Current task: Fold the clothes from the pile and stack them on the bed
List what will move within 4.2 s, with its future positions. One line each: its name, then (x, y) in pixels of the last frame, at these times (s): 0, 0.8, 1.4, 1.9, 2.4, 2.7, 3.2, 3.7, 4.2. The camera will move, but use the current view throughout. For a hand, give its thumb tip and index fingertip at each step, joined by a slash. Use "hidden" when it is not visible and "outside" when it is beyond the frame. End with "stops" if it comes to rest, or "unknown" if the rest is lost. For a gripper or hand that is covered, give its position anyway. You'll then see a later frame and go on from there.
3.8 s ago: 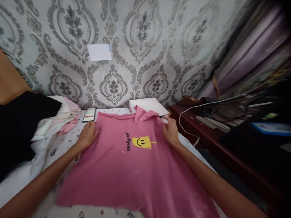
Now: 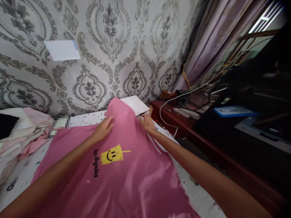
left hand: (113, 119)/(115, 112) (82, 129)/(83, 127) (93, 131)/(94, 131) (61, 128)/(58, 132) unknown
right hand: (141, 115)/(140, 114) (118, 127)/(117, 127) (104, 132)/(104, 131) (98, 130)/(97, 130) (90, 130)/(90, 127) (93, 123)/(95, 124) (95, 123)/(93, 125) (94, 121)/(91, 122) (60, 145)/(62, 141)

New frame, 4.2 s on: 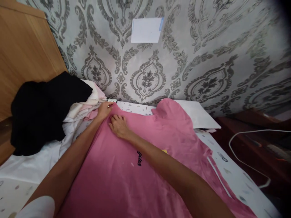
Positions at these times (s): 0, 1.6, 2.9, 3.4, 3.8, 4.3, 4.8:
pink T-shirt with yellow smiley print: (141, 165) (140, 162) (143, 185) (144, 191) (137, 179) (136, 174) (144, 178)
left hand: (112, 107)/(115, 104) (111, 109)/(107, 106) unknown
right hand: (108, 123)/(109, 120) (178, 107)/(177, 102) (223, 208)/(221, 212) outside (210, 144)/(208, 153) (204, 144)/(199, 145) (198, 144)/(192, 138)

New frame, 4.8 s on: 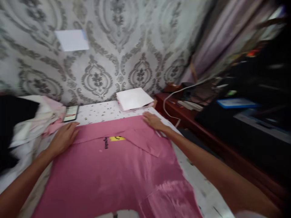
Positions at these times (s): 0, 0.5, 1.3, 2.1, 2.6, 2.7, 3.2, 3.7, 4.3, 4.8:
pink T-shirt with yellow smiley print: (111, 159) (110, 164) (105, 158) (108, 157) (107, 159) (107, 160) (109, 159) (109, 159) (108, 159) (107, 162)
left hand: (71, 132)/(74, 128) (81, 164)/(87, 161) (71, 139)/(75, 135) (70, 139)/(69, 131) (76, 135)/(73, 127) (76, 137)/(72, 129) (51, 146)/(55, 145) (48, 145)/(50, 142) (56, 153)/(52, 152) (54, 155)/(57, 150)
right hand: (139, 117)/(137, 115) (85, 152)/(80, 148) (70, 138)/(68, 141) (92, 132)/(89, 129) (96, 131)/(96, 124) (105, 127)/(104, 122) (131, 116)/(129, 113) (130, 116)/(128, 114) (65, 144)/(61, 143) (67, 149)/(63, 145)

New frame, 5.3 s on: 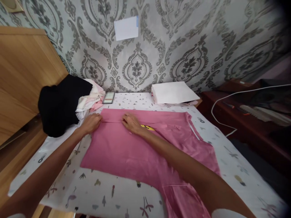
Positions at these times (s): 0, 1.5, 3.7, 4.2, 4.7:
pink T-shirt with yellow smiley print: (140, 143) (140, 146) hidden (145, 149) (142, 147)
left hand: (100, 121)/(102, 123) (168, 145)/(173, 147) unknown
right hand: (123, 121)/(122, 123) (188, 114)/(187, 113) unknown

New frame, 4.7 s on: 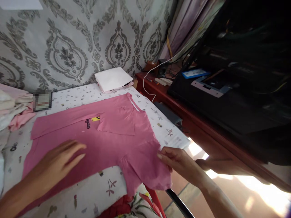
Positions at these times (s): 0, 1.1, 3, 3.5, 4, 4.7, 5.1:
pink T-shirt with yellow smiley print: (92, 139) (92, 136) (91, 127) (92, 127) (90, 126) (91, 127) (89, 124)
left hand: (80, 154)/(84, 150) (129, 132)/(129, 117) unknown
right hand: (155, 154)/(166, 165) (157, 164)/(158, 172) (142, 115)/(143, 118) (146, 119)/(148, 122) (140, 113)/(139, 113) (115, 106)/(114, 101) (115, 105)/(115, 102)

